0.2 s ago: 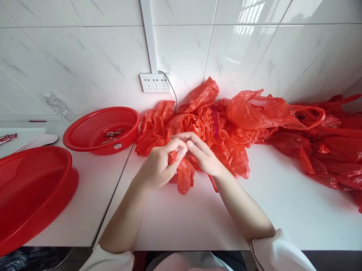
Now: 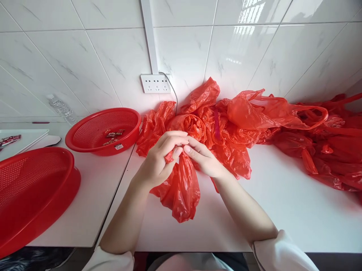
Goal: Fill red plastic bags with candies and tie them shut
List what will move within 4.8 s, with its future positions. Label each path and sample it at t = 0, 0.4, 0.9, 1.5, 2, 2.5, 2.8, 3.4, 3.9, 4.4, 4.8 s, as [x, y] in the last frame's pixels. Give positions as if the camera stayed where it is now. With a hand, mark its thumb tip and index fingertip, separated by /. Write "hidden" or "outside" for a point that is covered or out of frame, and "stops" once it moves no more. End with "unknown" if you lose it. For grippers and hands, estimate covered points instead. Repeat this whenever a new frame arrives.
red plastic bag: [180, 188] [183, 158] [187, 164] [187, 181] [188, 183] [341, 125] outside [347, 104] [347, 104] hidden hidden
red plastic bag: [150, 135] [150, 135] [150, 135] [150, 135] [150, 135] [150, 135] [150, 135] [159, 138] [156, 144] [170, 158] [187, 147]
left hand: [181, 150]/[191, 145] [160, 139]/[170, 136] [154, 146]/[151, 160] [177, 179]/[183, 166] unknown
right hand: [184, 149]/[173, 145] [208, 141]/[199, 137] [221, 143]/[212, 143] [189, 184]/[184, 170] [190, 173]/[191, 176] outside/[357, 114] outside/[345, 110] [198, 133]/[196, 136] [197, 141]/[194, 144] [184, 158]/[188, 130] [219, 136]/[214, 126]

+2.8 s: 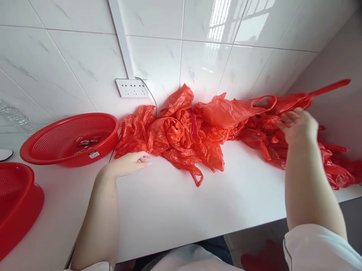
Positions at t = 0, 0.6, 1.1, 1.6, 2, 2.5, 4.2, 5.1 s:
red plastic bag: [294, 102] [268, 106] [268, 106] hidden hidden hidden hidden hidden
red plastic bag: [133, 138] [139, 143] [136, 149] [147, 159] [163, 147] [169, 161] [148, 180] [152, 184]
left hand: [153, 162]/[151, 158] [143, 159]/[140, 145] [148, 154]/[140, 151] [151, 162]/[157, 146] [136, 163]/[142, 147] [164, 161]/[164, 164] [123, 193]/[139, 171] [144, 184]/[147, 180]
right hand: [291, 105]/[278, 110] [174, 135]/[173, 138] [174, 142]/[173, 145] [162, 158]/[165, 132] [193, 136]/[189, 127] [177, 145]/[174, 142] [164, 176]/[166, 175] [177, 179]/[168, 176]

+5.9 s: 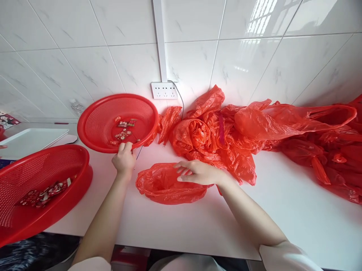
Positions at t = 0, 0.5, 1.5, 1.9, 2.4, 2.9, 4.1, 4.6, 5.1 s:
red plastic colander basket: [35, 188] [35, 188] [35, 188] [35, 188] [35, 188] [35, 188] hidden [119, 134] [119, 134]
red plastic colander basket: [118, 123] [164, 122] [199, 99] [201, 111] [192, 113] [184, 115] [44, 220] [34, 206] [28, 199]
red plastic bag: [170, 184] [170, 184] [189, 188] [182, 182] [180, 177] stops
bunch of wrapped candies: [123, 131] [174, 145] [206, 142] [211, 144] [189, 158] [171, 169] stops
left hand: [134, 148]/[132, 147] [154, 167]/[155, 152] [167, 199]/[169, 182] [161, 162]/[160, 160] [157, 162]/[164, 156] [153, 159]/[154, 155] unknown
right hand: [179, 180]/[173, 168] [191, 152]/[187, 149] [241, 151]/[233, 143] [229, 158]/[227, 152] unknown

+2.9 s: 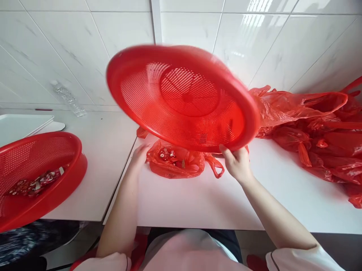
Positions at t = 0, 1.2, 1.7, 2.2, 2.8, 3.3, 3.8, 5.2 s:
red plastic colander basket: [32, 176] hidden [112, 119] stops
red plastic colander basket: [183, 98] [34, 198] [19, 189] [11, 184] stops
red plastic bag: [175, 161] [176, 161] [176, 161] [176, 161] [176, 162] [188, 142] [187, 153] [190, 152]
bunch of wrapped candies: [171, 157] [171, 157] [171, 157] [171, 157] [169, 155] [184, 152] hidden hidden
right hand: [223, 145]/[223, 139] [147, 173]/[139, 169] unknown

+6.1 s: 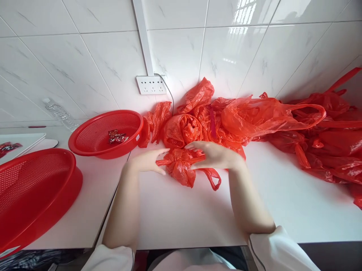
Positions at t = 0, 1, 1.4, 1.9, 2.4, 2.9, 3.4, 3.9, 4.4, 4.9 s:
red plastic bag: [181, 166] [322, 135] outside outside outside outside outside outside hidden hidden
red plastic bag: [256, 118] [256, 118] [256, 118] [248, 116] [255, 135] [251, 140] [212, 137] [170, 157] [163, 163] [166, 180]
small crumpled red plastic bag: hidden hidden hidden hidden hidden hidden hidden [261, 132] [275, 156] [275, 156]
left hand: [166, 175]/[170, 151] [178, 163]/[175, 157] [179, 162]/[176, 156] [176, 157]/[174, 154] [177, 155]/[177, 152] [178, 158]/[178, 155] [204, 156]/[196, 130] [159, 143]/[157, 140] [168, 173]/[171, 178] [148, 178]/[150, 156]

